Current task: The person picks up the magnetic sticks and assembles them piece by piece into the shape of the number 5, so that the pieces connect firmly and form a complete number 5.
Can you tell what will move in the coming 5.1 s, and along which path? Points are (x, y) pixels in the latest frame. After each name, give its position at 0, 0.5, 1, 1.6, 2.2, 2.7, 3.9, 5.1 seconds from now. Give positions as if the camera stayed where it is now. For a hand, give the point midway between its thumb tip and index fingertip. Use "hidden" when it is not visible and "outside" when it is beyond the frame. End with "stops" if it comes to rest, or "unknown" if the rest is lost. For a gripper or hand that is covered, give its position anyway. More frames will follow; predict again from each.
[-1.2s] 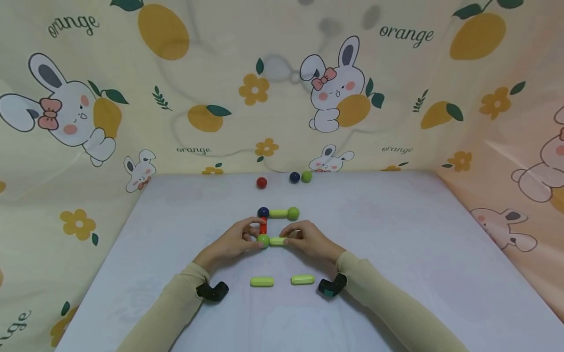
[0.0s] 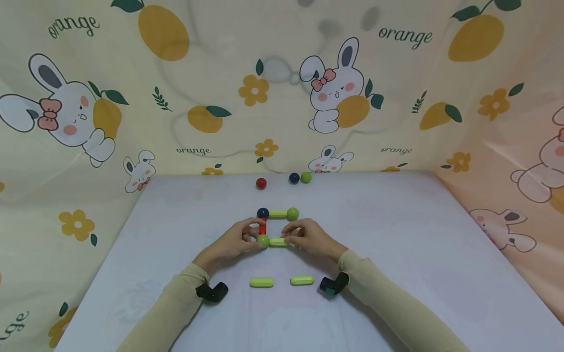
green magnetic ball: (306, 177) (306, 177) (306, 177) (306, 177) (306, 177) (305, 178) (309, 204) (302, 231)
right hand: (288, 236) (293, 227) (302, 214) (313, 197) (315, 177) (309, 177) (313, 205) (307, 232)

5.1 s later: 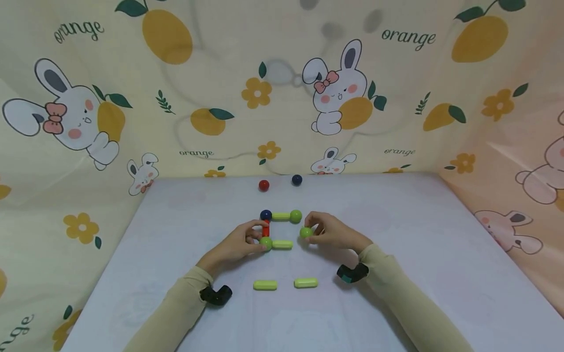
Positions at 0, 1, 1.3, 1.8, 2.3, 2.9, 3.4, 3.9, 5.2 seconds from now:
right hand: (310, 234) (304, 243) (304, 243) (304, 243) (303, 240) (302, 239) (307, 226) (311, 235) (310, 281)

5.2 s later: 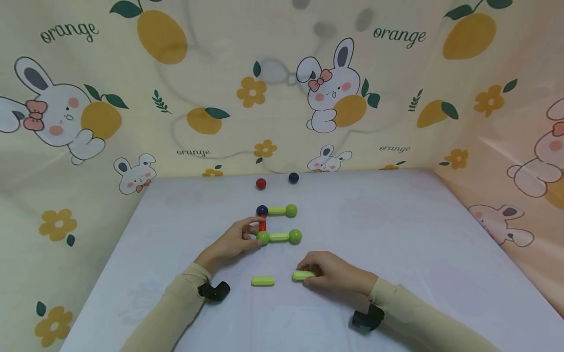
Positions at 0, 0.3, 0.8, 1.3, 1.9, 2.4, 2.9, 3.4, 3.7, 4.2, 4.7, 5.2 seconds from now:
light green magnetic stick: (304, 276) (306, 266) (301, 258) (298, 254) stops
right hand: (305, 276) (308, 269) (304, 258) (300, 253) (301, 251) (301, 248) (304, 247) (311, 232) (312, 219) (308, 203) (303, 187) (297, 174)

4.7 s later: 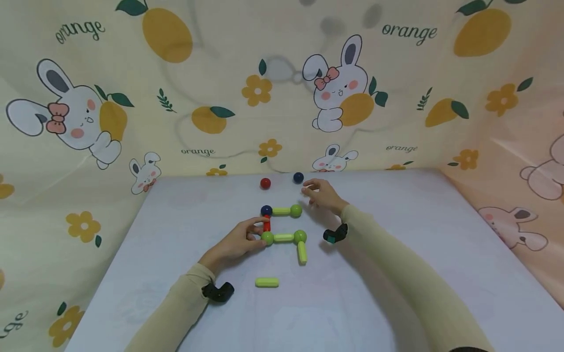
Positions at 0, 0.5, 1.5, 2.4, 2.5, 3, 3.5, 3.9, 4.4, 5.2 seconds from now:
dark blue magnetic ball: (298, 178) (298, 178) (300, 181) (302, 188) (302, 191) (302, 207) (305, 229) (309, 244) (310, 263) (306, 268)
right hand: (307, 188) (302, 174) (304, 181) (306, 188) (306, 191) (306, 209) (308, 231) (312, 244) (314, 263) (310, 264)

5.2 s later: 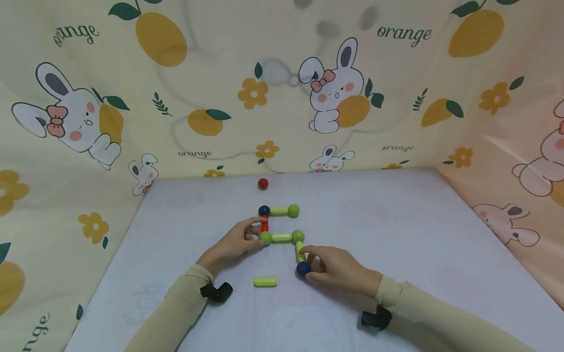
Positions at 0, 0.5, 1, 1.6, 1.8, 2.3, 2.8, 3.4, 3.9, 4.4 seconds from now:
light green magnetic stick: (265, 282) (265, 282) (265, 282) (265, 282) (265, 282) (265, 282) (265, 282) (268, 282) (272, 273) (282, 270)
left hand: (271, 231) (271, 232) (272, 233) (270, 233) (267, 232) (258, 243) (260, 259) (272, 284) (276, 273) (286, 270)

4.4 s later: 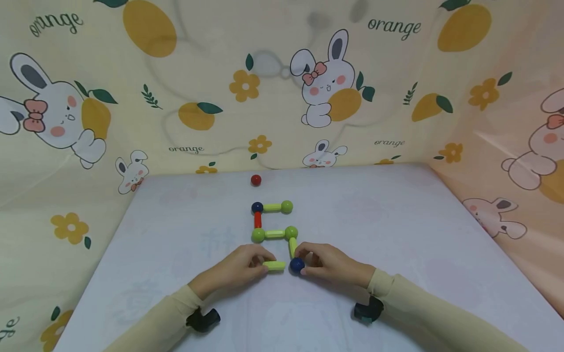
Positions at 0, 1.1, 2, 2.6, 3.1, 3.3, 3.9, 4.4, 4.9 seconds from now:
red magnetic ball: (256, 180) (256, 180) (256, 180) (256, 180) (256, 180) (256, 180) (255, 184) (246, 182) (238, 185)
left hand: (277, 265) (275, 256) (256, 215) (256, 195) (258, 184) (260, 181) (262, 183) (254, 182) (246, 184)

